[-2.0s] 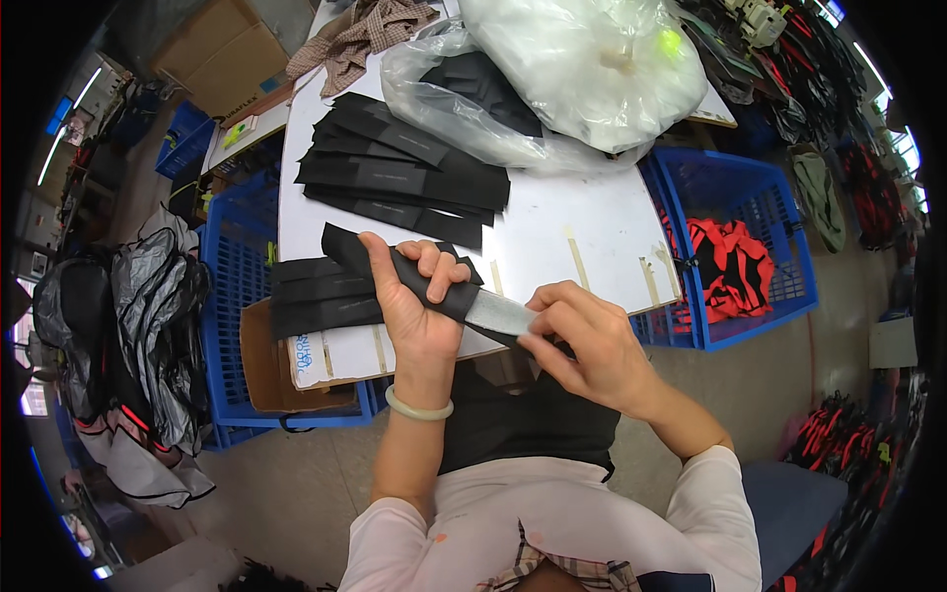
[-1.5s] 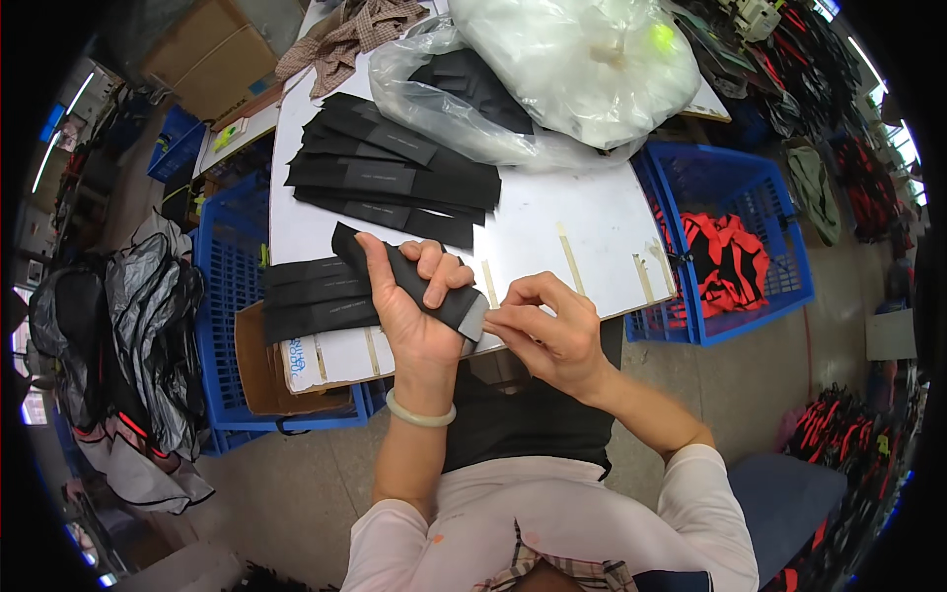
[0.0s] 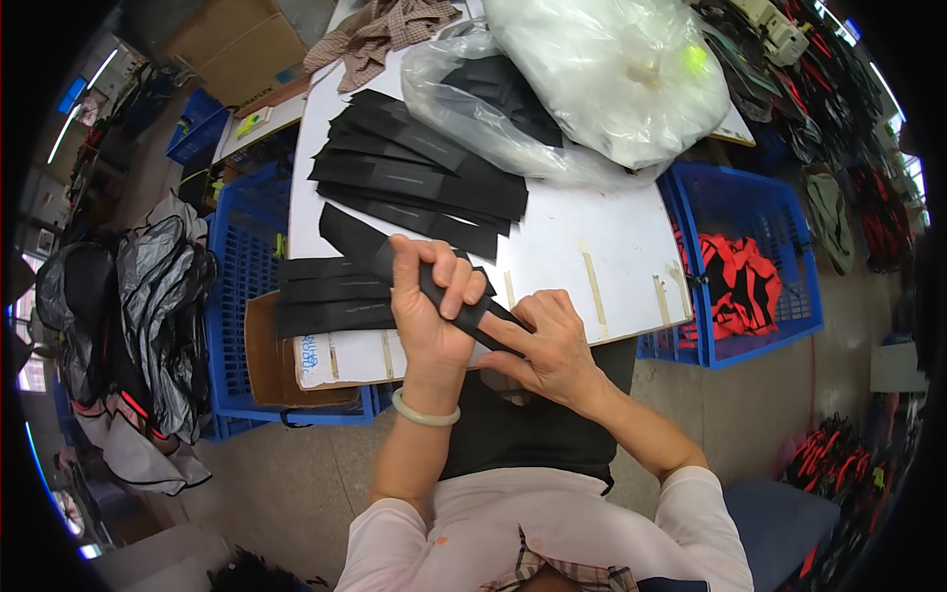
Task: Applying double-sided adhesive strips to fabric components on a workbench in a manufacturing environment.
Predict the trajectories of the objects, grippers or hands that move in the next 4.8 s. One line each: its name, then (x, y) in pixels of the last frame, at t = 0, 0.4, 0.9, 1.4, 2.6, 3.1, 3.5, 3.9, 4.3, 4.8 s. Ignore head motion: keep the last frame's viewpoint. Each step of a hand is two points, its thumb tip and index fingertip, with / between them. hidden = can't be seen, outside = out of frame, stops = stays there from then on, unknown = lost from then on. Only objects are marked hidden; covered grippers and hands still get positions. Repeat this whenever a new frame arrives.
black fabric strip: (448, 296) (447, 282) (510, 278) (544, 336) (557, 326) stops
left hand: (382, 241)/(425, 261) (486, 298)/(534, 292) (485, 271)/(518, 257) (437, 309)/(425, 268) (563, 360)/(590, 319) (567, 360)/(586, 316) (577, 354)/(592, 320) (578, 355)/(588, 320) (592, 354)/(599, 316) (593, 355)/(600, 314)
right hand: (483, 369)/(479, 324) (527, 339)/(533, 304) (581, 306)/(587, 290) (613, 334)/(615, 318) (622, 346)/(623, 326) (620, 345)/(621, 325) (623, 344)/(625, 324) (618, 341)/(620, 321) (476, 344)/(482, 330) (469, 341)/(478, 334)

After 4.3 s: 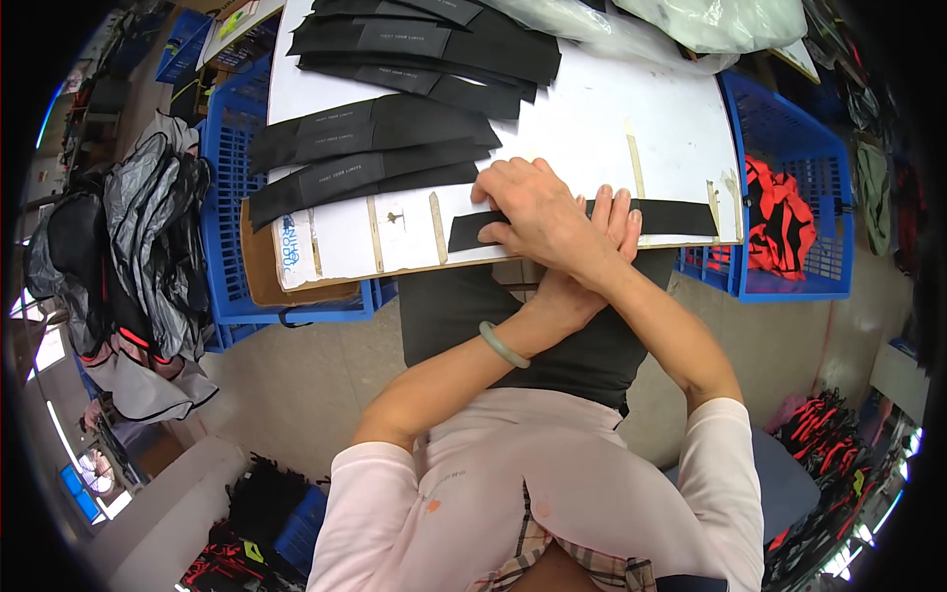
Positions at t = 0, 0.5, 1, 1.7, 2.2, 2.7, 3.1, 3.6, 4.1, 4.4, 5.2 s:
black fabric strip: (582, 218) (576, 215) (580, 225) (566, 265) (350, 164) (347, 150) stops
black fabric strip: (404, 38) (404, 38) (404, 38) (404, 38) (389, 38) (372, 46) (463, 85) (510, 113) (518, 97) (485, 111) (532, 111)
left hand: (624, 255)/(636, 211) (624, 255)/(637, 209) (619, 269)/(636, 227) (612, 279)/(624, 243) (398, 160)/(398, 120) (380, 82)/(384, 58) (457, 59)/(491, 51) (469, 44)/(515, 70) (522, 38)/(540, 110) (468, 49)/(494, 114) (599, 114)/(590, 96)
right hand: (484, 229)/(492, 212) (476, 225)/(488, 217) (519, 194)/(518, 185) (535, 181)/(535, 169) (433, 58)/(433, 39) (433, 48)/(439, 45) (518, 140)/(533, 148) (557, 158)/(579, 130) (549, 172)/(569, 141) outside/(688, 2) (624, 169)/(644, 165)

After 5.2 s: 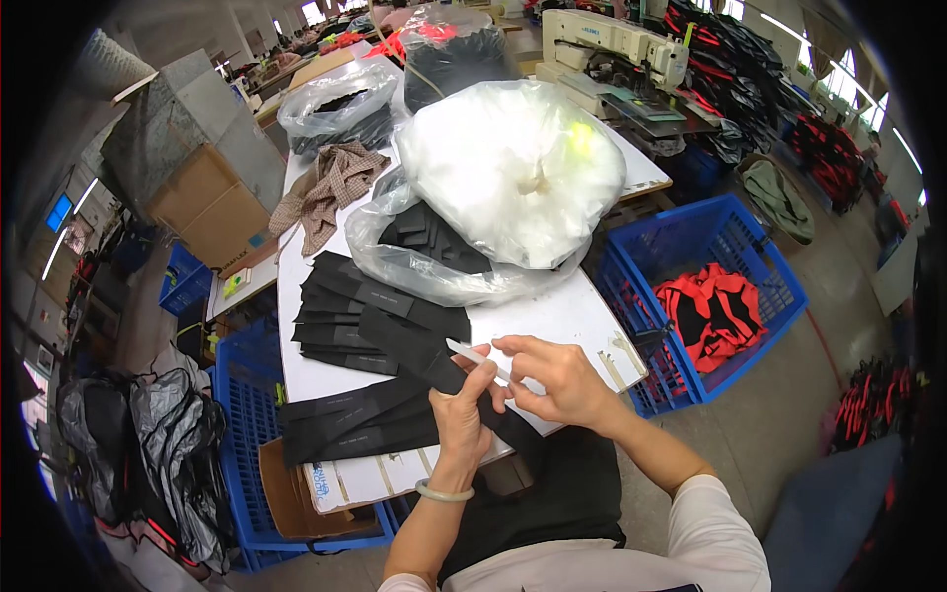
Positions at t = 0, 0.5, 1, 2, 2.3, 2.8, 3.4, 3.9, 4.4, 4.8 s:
black fabric strip: (451, 377) (440, 392) (442, 411) (445, 416) (454, 417) (439, 419) (433, 421) (415, 407) (443, 432) (415, 413)
translucent white strip: (485, 364) (497, 386) (505, 428) (498, 432) (497, 432) (474, 430) hidden hidden hidden hidden
left hand: (489, 363)/(486, 350) (488, 381)/(488, 370) (385, 363)/(426, 383) (390, 371)/(431, 389) (400, 373)/(437, 392) (385, 373)/(422, 391) (380, 376)/(414, 391) (399, 386)/(434, 400) (522, 428)/(489, 425) (397, 394)/(453, 396)
right hand: (517, 388)/(527, 380) (507, 400)/(513, 385) (512, 441)/(525, 428) (496, 434)/(518, 426) (489, 433)/(507, 424) (485, 444)/(492, 429) (477, 460)/(468, 432) (484, 460)/(481, 434) (501, 456)/(510, 445) (514, 447)/(511, 426)

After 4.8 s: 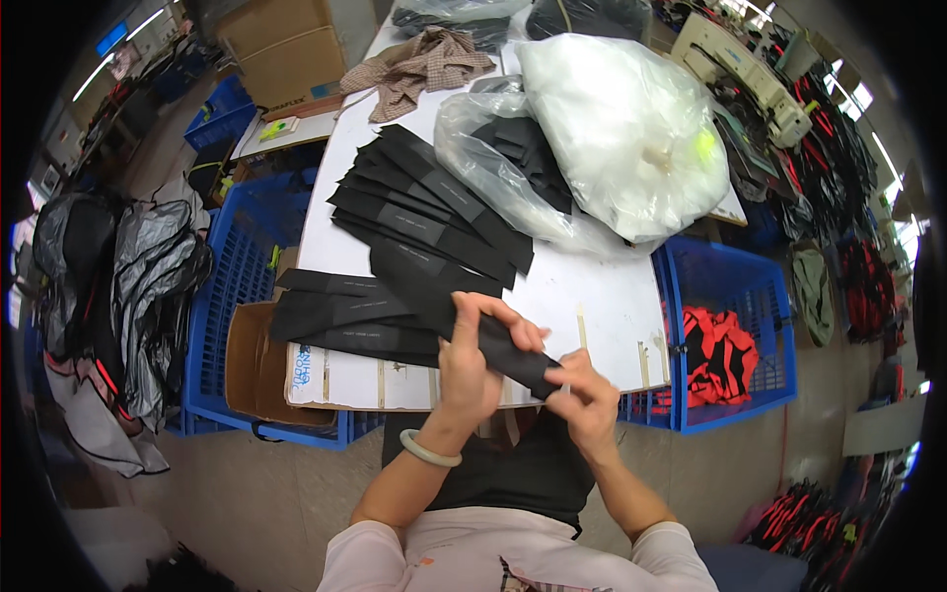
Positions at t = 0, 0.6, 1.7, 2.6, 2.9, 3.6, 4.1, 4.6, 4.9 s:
black fabric strip: (473, 329) (553, 394) (550, 372) stops
left hand: (457, 299)/(515, 324) (540, 414)/(534, 402) (551, 398)/(568, 369) (555, 397)/(571, 370) (561, 401)/(569, 374) (564, 406)/(579, 373) (558, 402)/(567, 370) (566, 407)/(577, 370) (573, 402)/(578, 367)
right hand: (539, 400)/(547, 377) (606, 380)/(610, 368) (588, 405)/(591, 378) (592, 402)/(589, 378) (594, 403)/(591, 379) (598, 396)/(599, 377) (593, 397)/(595, 377) (599, 391)/(600, 373) (496, 378)/(501, 368)

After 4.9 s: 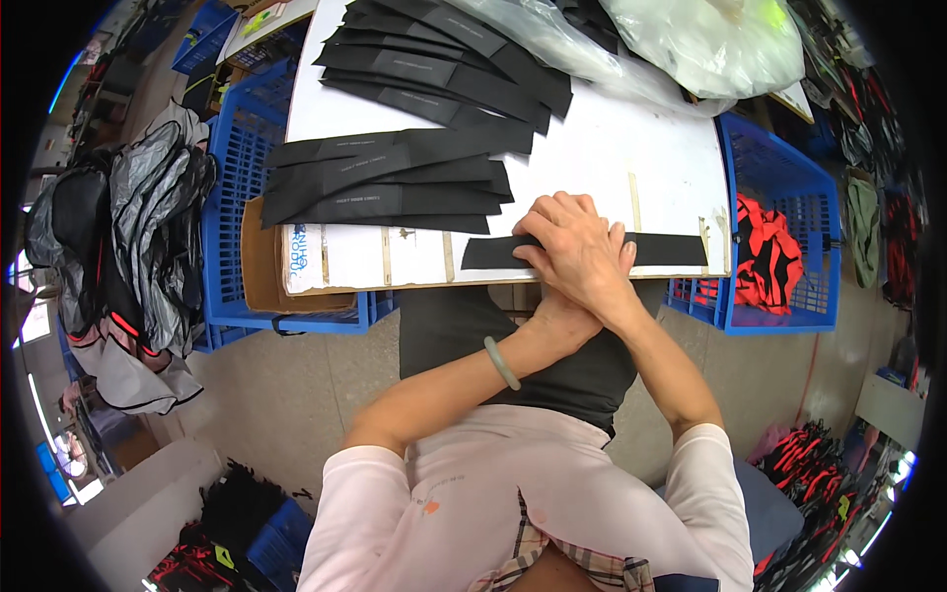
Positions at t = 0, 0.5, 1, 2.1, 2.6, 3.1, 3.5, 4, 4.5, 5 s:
black fabric strip: (586, 250) (575, 248) (578, 254) (595, 243) (580, 247) (378, 183) (375, 149) stops
black fabric strip: (471, 31) (471, 31) (471, 31) (471, 31) (471, 31) (471, 31) (458, 21) (469, 95) (530, 133) (526, 145)
left hand: (617, 283)/(626, 241) (618, 287)/(632, 244) (594, 291)/(615, 252) (585, 289)/(619, 244) (613, 283)/(628, 247) (405, 187)/(413, 158) (410, 190)/(398, 155) (465, 79)/(493, 60) (501, 110)/(536, 100) (500, 102)/(525, 99)
right hand: (527, 248)/(533, 235) (500, 243)/(513, 239) (627, 214)/(637, 199) (680, 247)/(693, 245) (692, 245)/(704, 246) (553, 163)/(563, 156) (489, 49)/(500, 41) (549, 149)/(559, 145) (589, 192)/(611, 196) (576, 194)/(581, 183)

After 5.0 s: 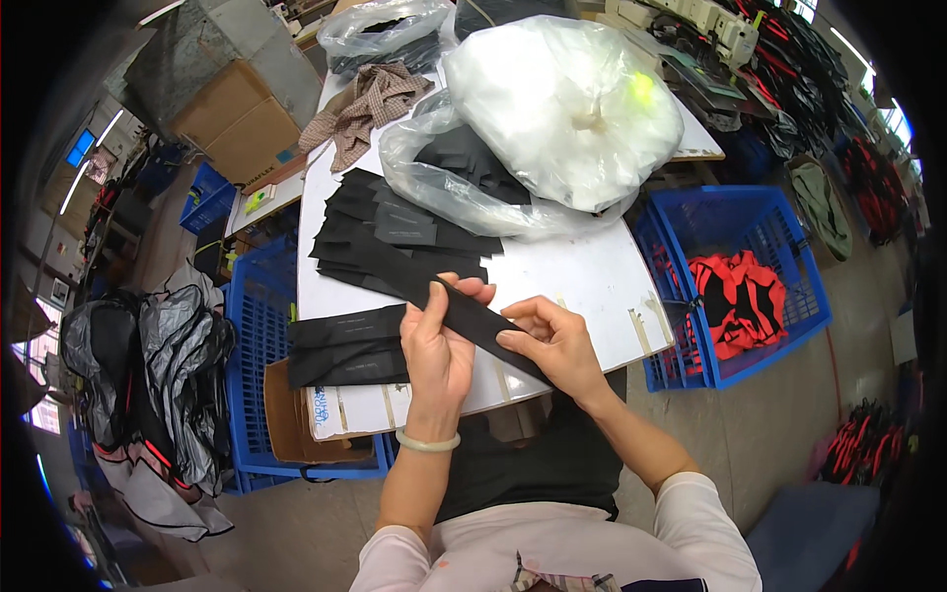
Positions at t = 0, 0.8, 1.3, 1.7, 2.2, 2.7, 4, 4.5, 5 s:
black fabric strip: (459, 311) (468, 313) (441, 312) (445, 339) (474, 305) (451, 308) (469, 331) (462, 339) (448, 346)
translucent white strip: hidden hidden hidden hidden (549, 233) (507, 327) (525, 338) (516, 373) (514, 383)
left hand: (434, 285)/(451, 278) (440, 268)/(466, 295) (411, 272)/(444, 302) (431, 294)/(454, 326) (506, 289)/(512, 270) (515, 320)/(513, 301) (533, 343)/(513, 332) (517, 377)/(505, 363) (402, 291)/(436, 323)
right hand: (504, 334)/(508, 324) (512, 348)/(523, 331) (571, 176)/(572, 174) (585, 160)/(585, 164) (586, 259)/(580, 274) (539, 340)/(541, 340) (533, 365)/(535, 354) (525, 401)/(514, 397) (524, 384)/(528, 373)

